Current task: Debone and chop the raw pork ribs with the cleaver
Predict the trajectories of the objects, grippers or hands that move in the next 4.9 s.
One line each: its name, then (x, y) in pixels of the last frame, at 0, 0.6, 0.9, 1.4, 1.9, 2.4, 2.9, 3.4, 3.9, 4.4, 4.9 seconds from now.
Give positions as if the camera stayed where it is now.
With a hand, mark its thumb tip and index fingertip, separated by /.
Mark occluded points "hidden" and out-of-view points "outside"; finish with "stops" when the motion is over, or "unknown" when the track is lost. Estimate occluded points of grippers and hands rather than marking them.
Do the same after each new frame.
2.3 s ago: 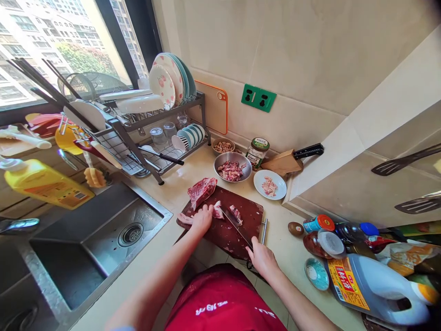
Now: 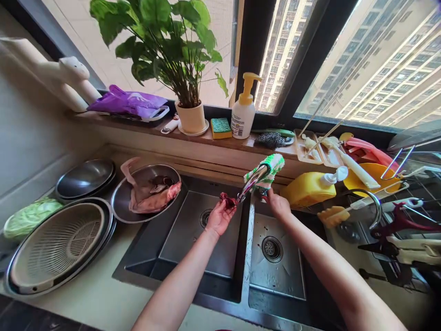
right hand: (263, 198)/(268, 192) (229, 210)/(230, 211) (228, 211)/(229, 209) (232, 213)/(231, 211) (233, 214)/(229, 206) (236, 209)/(232, 205) (236, 207)/(233, 204) (233, 213)/(234, 212) stops

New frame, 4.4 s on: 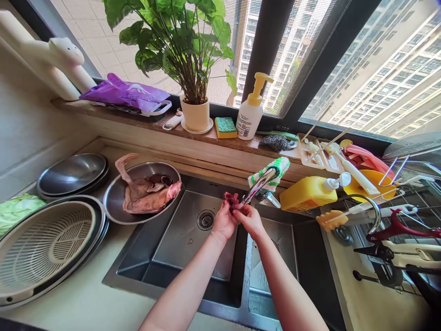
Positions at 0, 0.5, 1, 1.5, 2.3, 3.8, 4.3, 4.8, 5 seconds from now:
small dark red meat piece: (232, 200) (234, 200) (235, 200) (237, 205) (236, 207) (239, 217) (240, 213) (236, 211) (235, 212)
left hand: (228, 200)/(230, 194) (230, 199)/(231, 193) (234, 203)/(235, 196) (238, 212)/(238, 207) (234, 211)/(235, 209) (237, 203)/(239, 212) (241, 212)/(242, 208) (237, 212)/(239, 214) (236, 214)/(237, 218)
right hand: (235, 211)/(234, 210) (238, 213)/(237, 212) (239, 207)/(238, 207) (241, 208)/(240, 205) (235, 209)/(236, 208) (243, 213)/(243, 210) (243, 210)/(244, 211) (237, 212)/(238, 208) (236, 210)/(237, 211)

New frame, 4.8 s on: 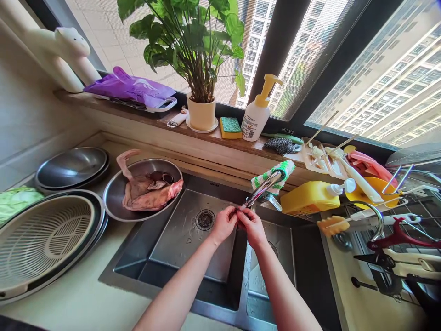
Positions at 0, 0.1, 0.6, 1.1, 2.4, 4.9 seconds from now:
small dark red meat piece: (238, 212) (236, 213) (236, 213) (235, 216) (236, 215) outside
left hand: (239, 214)/(240, 215) (237, 215)/(238, 219) (235, 216)/(236, 214) (235, 215)/(234, 215) (241, 214)/(237, 215) outside
right hand: (239, 213)/(240, 210) (238, 211)/(238, 212) (238, 211)/(236, 210) (239, 211)/(237, 210) (254, 211)/(250, 209) unknown

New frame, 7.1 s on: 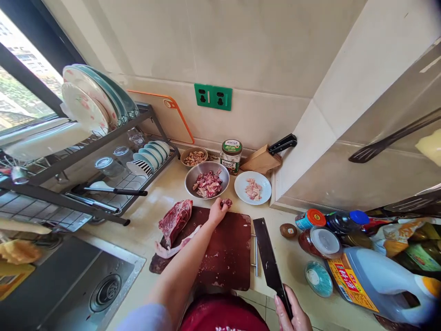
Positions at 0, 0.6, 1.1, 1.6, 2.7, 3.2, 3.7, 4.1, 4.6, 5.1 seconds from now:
cleaver: (269, 259) (237, 249) (231, 236) (226, 237) (225, 242) (234, 261) (233, 255) (236, 255) (239, 269) (242, 275)
small dark red meat piece: (227, 203) (225, 235) (225, 235) (220, 236) (217, 242) (229, 233) stops
left hand: (226, 206)/(226, 206) (221, 242)/(221, 238) (221, 242)/(222, 237) (218, 244)/(220, 240) (211, 252)/(211, 250) (217, 244)/(220, 243) (221, 244)/(221, 240) (217, 245)/(221, 242) (218, 249)/(221, 248) (221, 249)/(219, 246)
right hand: (277, 297)/(274, 284) (250, 281)/(249, 266) (239, 259)/(239, 259) (235, 264)/(236, 260) (231, 267)/(232, 268) (241, 289)/(241, 288) (239, 282)/(241, 282) (244, 282)/(244, 284) (253, 304)/(252, 303) (259, 315)/(258, 314)

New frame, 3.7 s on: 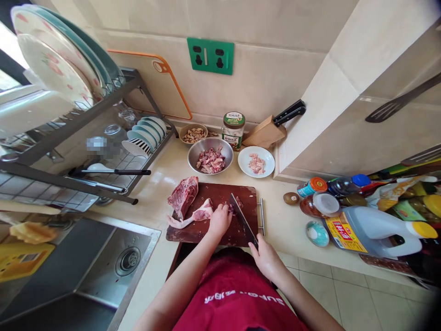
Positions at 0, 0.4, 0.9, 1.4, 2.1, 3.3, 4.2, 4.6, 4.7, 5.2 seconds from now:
cleaver: (243, 221) (246, 221) (250, 231) (253, 236) (246, 236) (251, 242) (256, 225) (257, 225) (256, 227) (253, 227)
small dark red meat piece: (237, 202) (237, 202) (237, 202) (237, 202) (237, 202) (237, 202) (238, 205) (231, 203) (229, 203) (207, 161)
left hand: (231, 213)/(229, 210) (227, 214)/(230, 211) (228, 217)/(230, 216) (232, 217)/(229, 215) (228, 216)/(228, 216) (223, 220)/(223, 221) (241, 209)/(242, 201) (233, 209)/(237, 207) (232, 206)/(233, 204) (213, 164)/(209, 160)
right hand: (251, 241)/(251, 241) (255, 241)/(255, 242) (265, 256)/(263, 255) (271, 263)/(268, 263) (261, 262)/(259, 260) (257, 271)/(255, 267) (264, 253)/(262, 249) (264, 250)/(260, 254) (264, 250)/(260, 254) (262, 253)/(258, 249)

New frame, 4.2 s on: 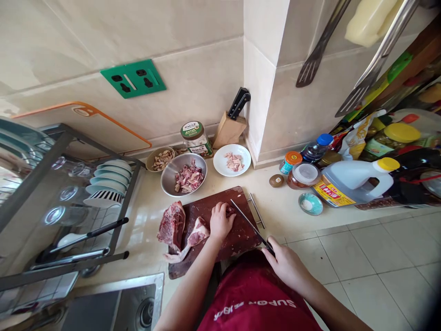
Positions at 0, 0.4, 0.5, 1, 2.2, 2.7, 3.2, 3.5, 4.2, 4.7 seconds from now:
cleaver: (250, 223) (251, 224) (251, 225) (248, 226) (244, 228) (246, 225) (220, 234) (227, 228) (219, 227) (235, 234)
small dark red meat piece: (229, 211) (221, 212) (218, 213) (176, 184) hidden hidden hidden hidden hidden hidden
long bony meat piece with pale skin: (189, 243) (189, 243) (189, 243) (189, 243) (200, 235) (202, 234) (195, 243) (183, 237) (188, 242) (174, 244)
left hand: (232, 214)/(230, 205) (225, 217)/(228, 214) (222, 215)/(222, 212) (183, 185)/(179, 182) (201, 220)/(204, 220) (206, 232)/(208, 227) (208, 239)/(211, 237) (204, 233)/(206, 237) (195, 239)/(202, 236) (163, 252)/(170, 244)
right hand: (265, 248)/(265, 244) (264, 246)/(264, 250) (264, 246)/(263, 250) (263, 250)/(262, 245) (260, 248)/(260, 241) (262, 245)/(261, 239) (243, 251)/(239, 245) (249, 248)/(244, 244) (239, 242)/(240, 240) (257, 246)/(257, 245)

